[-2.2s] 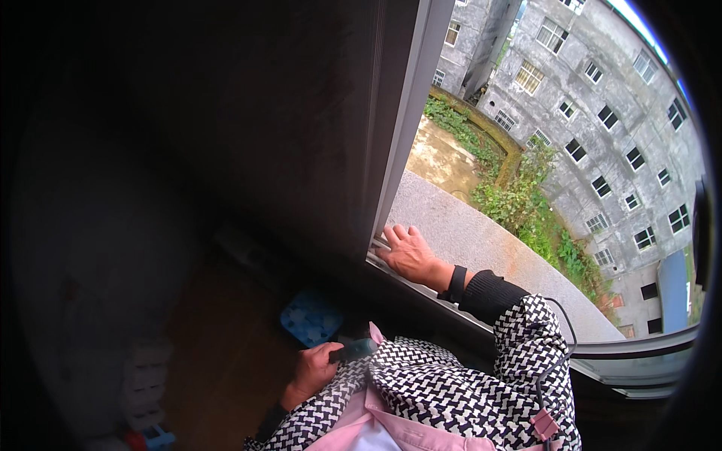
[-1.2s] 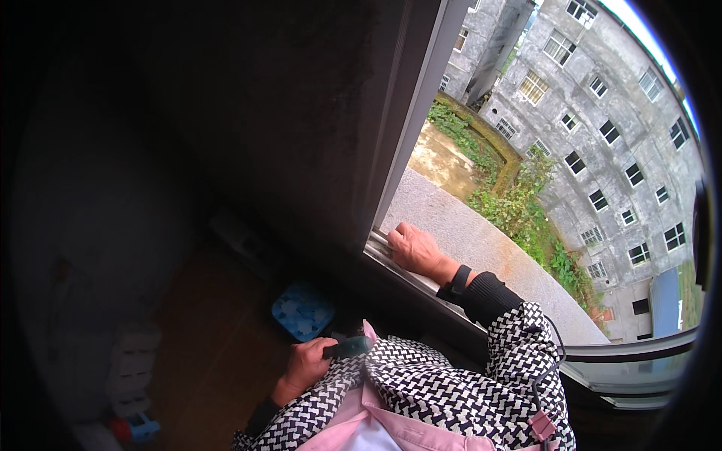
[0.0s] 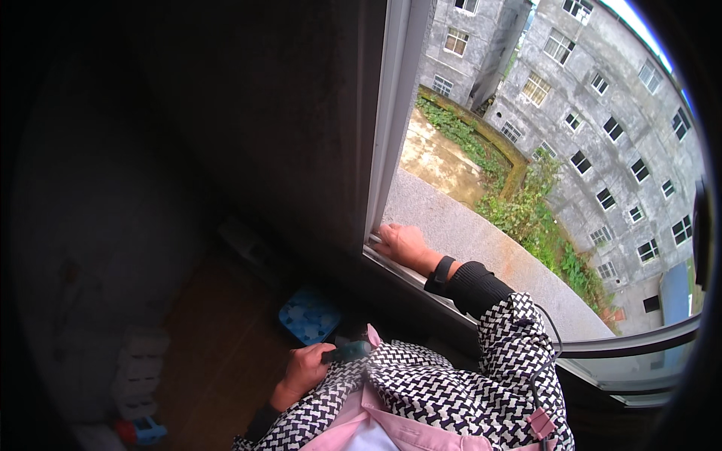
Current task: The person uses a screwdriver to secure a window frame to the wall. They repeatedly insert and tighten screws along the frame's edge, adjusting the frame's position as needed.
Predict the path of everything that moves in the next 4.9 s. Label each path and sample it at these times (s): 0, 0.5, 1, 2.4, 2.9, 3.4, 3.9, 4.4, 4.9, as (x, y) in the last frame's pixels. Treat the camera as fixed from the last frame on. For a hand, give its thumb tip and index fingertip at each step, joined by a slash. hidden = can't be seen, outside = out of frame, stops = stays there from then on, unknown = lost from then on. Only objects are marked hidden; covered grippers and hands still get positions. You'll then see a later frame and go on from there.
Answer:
green-handled screwdriver: (328, 356) (334, 351) (384, 318) (420, 298) (436, 288) (424, 281) (446, 273) (419, 305) (425, 303)
left hand: (328, 355)/(333, 349) (330, 347)/(336, 342) (377, 318)/(381, 314) (361, 305)/(361, 277) (361, 316)/(366, 292) (366, 317)/(373, 295) (367, 319)/(376, 297) (367, 328)/(383, 316) (362, 330)/(376, 319)
right hand: (378, 248)/(386, 241) (378, 255)/(386, 247) (398, 330)/(395, 307) (426, 303)/(424, 301) (439, 292)/(441, 296) (428, 285)/(428, 287) (445, 281)/(435, 290) (425, 311)/(429, 316) (428, 305)/(431, 315)

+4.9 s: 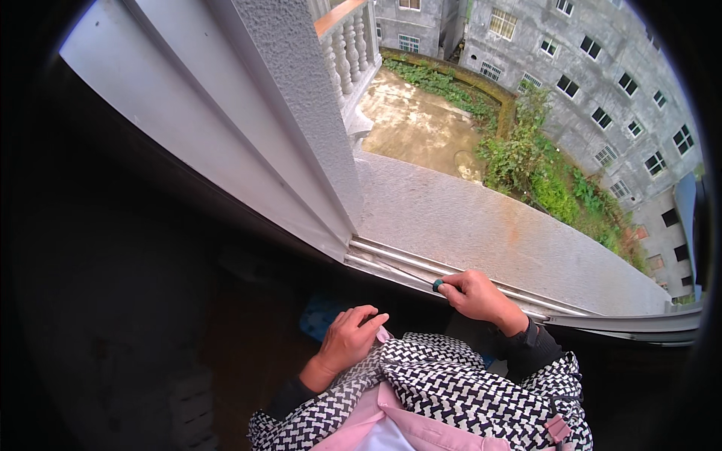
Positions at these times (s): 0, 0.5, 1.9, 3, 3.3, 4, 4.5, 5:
green-handled screwdriver: (434, 284) (443, 273) (396, 374) (392, 361) (392, 361) (416, 373) (413, 369) hidden
left hand: (374, 328)/(386, 315) (377, 323)/(392, 307) (355, 375)/(361, 368) (387, 362)/(377, 359) (387, 362)/(379, 360) (403, 368)/(404, 363) (396, 364)/(394, 357) (409, 347)/(410, 340)
right hand: (438, 287)/(444, 295) (451, 279)/(446, 291) (398, 384)/(399, 373) (490, 302)/(508, 313) (436, 348)/(432, 323) (468, 372)/(465, 366) (468, 363)/(464, 359) (477, 362)/(475, 358)

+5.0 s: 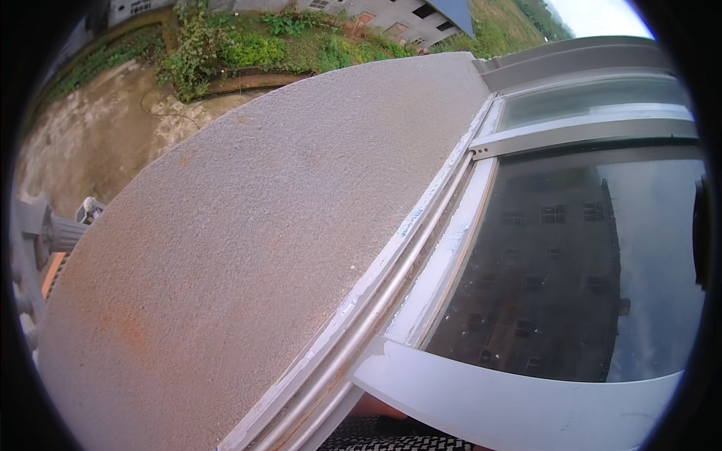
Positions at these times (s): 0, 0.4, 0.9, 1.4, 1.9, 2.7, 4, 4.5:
green-handled screwdriver: hidden hidden hidden hidden (290, 447) outside outside outside
left hand: (266, 429)/(256, 419) (262, 418)/(252, 407) (256, 405)/(247, 393) (258, 400)/(248, 388) outside outside outside outside
right hand: (325, 393)/(317, 383) (322, 390)/(314, 378) (323, 386)/(315, 374) (328, 378)/(320, 366) (332, 432)/(317, 423) outside outside outside

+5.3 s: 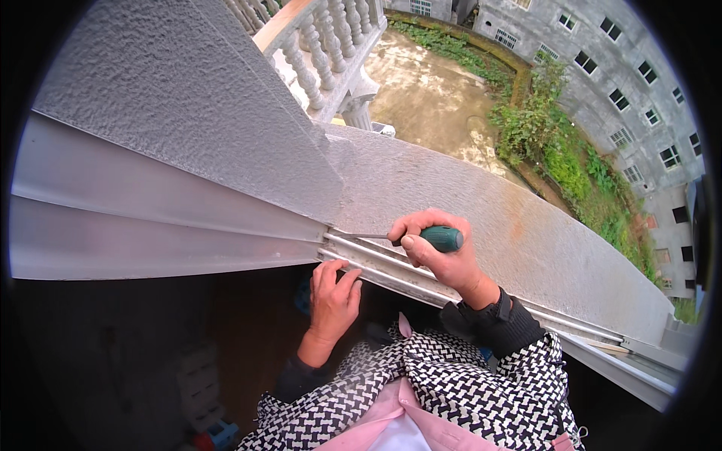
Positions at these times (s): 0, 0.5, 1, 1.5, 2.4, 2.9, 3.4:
green-handled screwdriver: (417, 238) (391, 255) (396, 261) (390, 273) (417, 299) (463, 293) (427, 267)
left hand: (356, 285)/(357, 270) (356, 292)/(359, 279) (346, 290)/(347, 278) (333, 286)/(334, 281) (334, 268)/(328, 265) (346, 254)/(340, 255) (342, 242)/(337, 245)
right hand: (401, 244)/(401, 240) (377, 261)/(378, 259) (378, 265)/(381, 267) (374, 280)/(379, 280) (398, 304)/(403, 301) (446, 295)/(451, 293) (437, 288)/(435, 279)

